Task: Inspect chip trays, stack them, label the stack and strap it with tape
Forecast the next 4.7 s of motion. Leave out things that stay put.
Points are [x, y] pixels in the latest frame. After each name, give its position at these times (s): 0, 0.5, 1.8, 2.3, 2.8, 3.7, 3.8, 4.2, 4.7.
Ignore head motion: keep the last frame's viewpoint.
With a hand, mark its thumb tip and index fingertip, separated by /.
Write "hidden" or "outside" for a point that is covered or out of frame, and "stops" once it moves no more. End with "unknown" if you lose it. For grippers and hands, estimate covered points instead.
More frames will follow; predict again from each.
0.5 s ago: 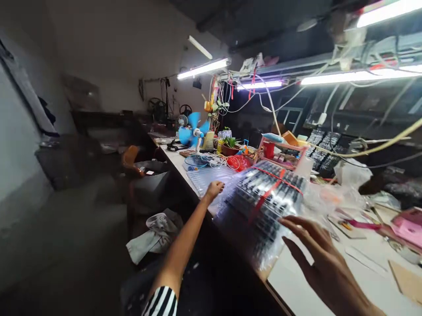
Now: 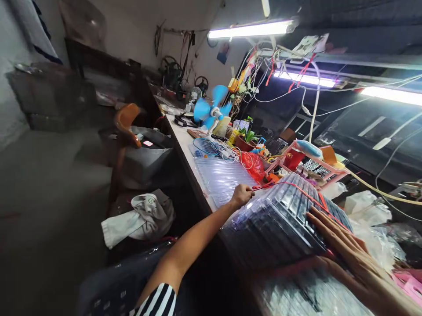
red plastic strap: [290, 183] [284, 182] [356, 211] outside outside [411, 298] hidden outside hidden
left hand: [257, 191]/[256, 194] [267, 181]/[263, 190] [272, 170]/[268, 167] unknown
right hand: [317, 253]/[311, 216] [323, 258]/[312, 221] [321, 255]/[314, 216] [322, 258]/[315, 216] [375, 229]/[363, 213] [363, 274]/[362, 274] [364, 278]/[363, 277] outside/[412, 264] unknown

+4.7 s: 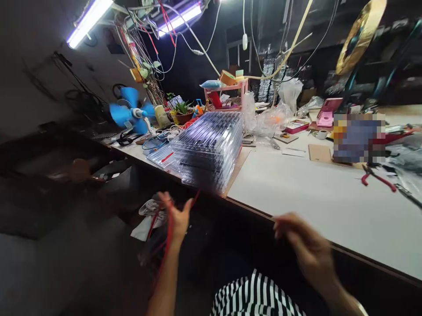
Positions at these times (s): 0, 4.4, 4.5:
left hand: [200, 196]/[172, 188] outside outside

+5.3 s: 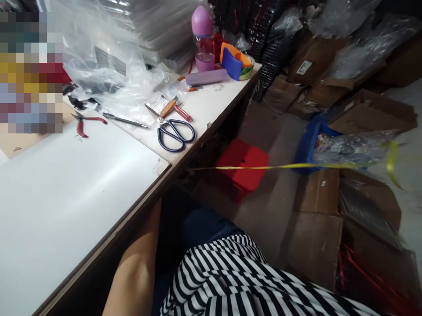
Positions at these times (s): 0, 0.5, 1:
yellow plastic strap: [282, 141] [291, 137] [241, 160]

